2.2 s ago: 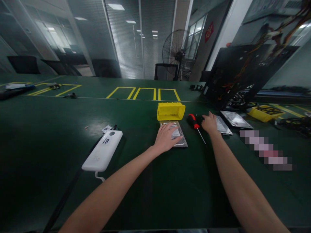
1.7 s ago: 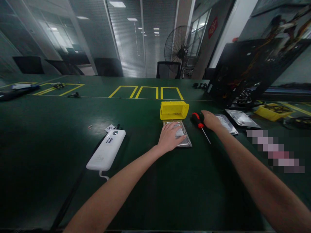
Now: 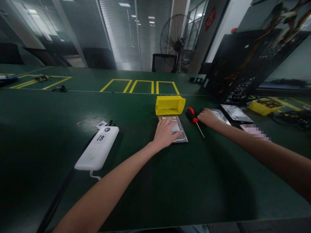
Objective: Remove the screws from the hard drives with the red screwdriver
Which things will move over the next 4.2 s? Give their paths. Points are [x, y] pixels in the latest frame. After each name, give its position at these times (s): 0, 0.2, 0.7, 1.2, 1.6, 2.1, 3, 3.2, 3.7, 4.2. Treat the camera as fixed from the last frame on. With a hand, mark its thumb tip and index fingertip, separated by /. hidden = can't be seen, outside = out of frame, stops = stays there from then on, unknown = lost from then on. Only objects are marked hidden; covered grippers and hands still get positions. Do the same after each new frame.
right hand: [202, 118]/[201, 122] [202, 120]/[202, 123] [202, 120]/[203, 125] [203, 121]/[200, 122] [204, 121]/[203, 123] [205, 115]/[203, 115] [173, 109]/[173, 108] [176, 108]/[175, 107] [174, 108]/[173, 107] [173, 107]/[172, 105]

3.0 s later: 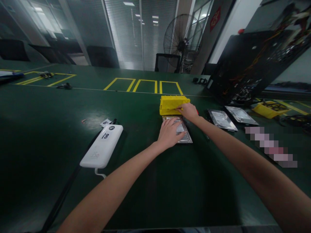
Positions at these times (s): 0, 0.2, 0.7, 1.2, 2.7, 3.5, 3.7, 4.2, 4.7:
right hand: [178, 110]/[178, 108] [181, 109]/[180, 107] [179, 109]/[178, 108] [178, 107]/[177, 105] [174, 114]/[172, 114] [175, 114]/[173, 114] [174, 114]/[172, 114] [172, 114]/[170, 115] [175, 109]/[176, 108]

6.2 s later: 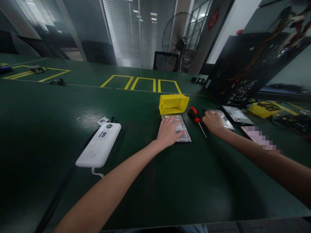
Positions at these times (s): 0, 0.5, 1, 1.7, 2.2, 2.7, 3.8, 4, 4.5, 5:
right hand: [206, 119]/[206, 122] [189, 109]/[187, 109] [173, 107]/[170, 106] [180, 103]/[180, 100] [188, 101]/[184, 98] [187, 102]/[183, 98] [207, 119]/[205, 118] [205, 118]/[203, 118] [182, 110]/[181, 109] [177, 108]/[177, 107]

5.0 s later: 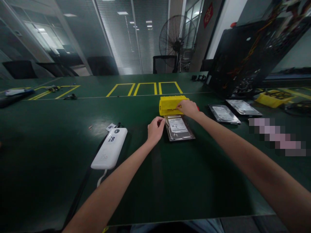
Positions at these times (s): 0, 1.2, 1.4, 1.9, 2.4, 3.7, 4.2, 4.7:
red and black screwdriver: hidden [220, 93] [226, 89] [197, 101] [192, 105] stops
left hand: [163, 120]/[165, 122] [168, 125]/[167, 127] stops
right hand: [177, 108]/[178, 107] [220, 88]/[215, 93] [218, 87]/[227, 78] [191, 104]/[192, 101] [188, 109]/[187, 105] [185, 109]/[185, 106] [186, 107]/[187, 104] [187, 107]/[187, 104]

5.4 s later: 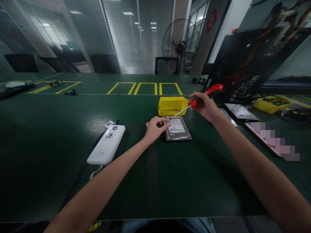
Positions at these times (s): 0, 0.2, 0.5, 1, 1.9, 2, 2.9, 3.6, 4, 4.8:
red and black screwdriver: [195, 102] [194, 104] [193, 104] [194, 102] [190, 104] [190, 104] [183, 101] [172, 98] [171, 98] [169, 98]
left hand: [170, 125]/[169, 123] [170, 124]/[166, 124] [171, 127]/[168, 123] [161, 117]/[162, 116] [166, 123]/[165, 120] [166, 123]/[165, 120] [167, 125]/[165, 125] [168, 126]/[165, 125] [164, 123]/[165, 124] [165, 126]/[166, 125]
right hand: [195, 94]/[191, 97] [194, 95]/[190, 98] [193, 95]/[188, 99] [195, 93]/[190, 97] [191, 96]/[188, 98] [189, 96]/[187, 99] [175, 96]/[178, 98] [162, 95]/[165, 99] [162, 96]/[165, 100] [161, 94]/[167, 87]

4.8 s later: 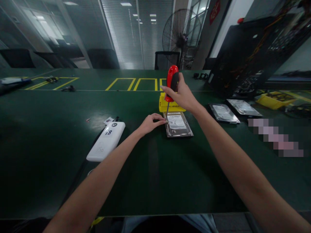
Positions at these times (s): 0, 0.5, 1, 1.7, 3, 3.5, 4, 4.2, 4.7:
left hand: [166, 122]/[167, 122] [160, 111]/[165, 121] [161, 112]/[164, 122] [162, 113]/[165, 121] [164, 115]/[165, 121] [164, 120]/[165, 122] stops
right hand: [162, 89]/[168, 81] [164, 87]/[171, 62] [168, 83]/[168, 63] [165, 87]/[169, 69] [173, 73]/[172, 69] [169, 76]/[170, 69] [174, 71]/[170, 66] [167, 78]/[173, 68] [175, 73]/[168, 70]

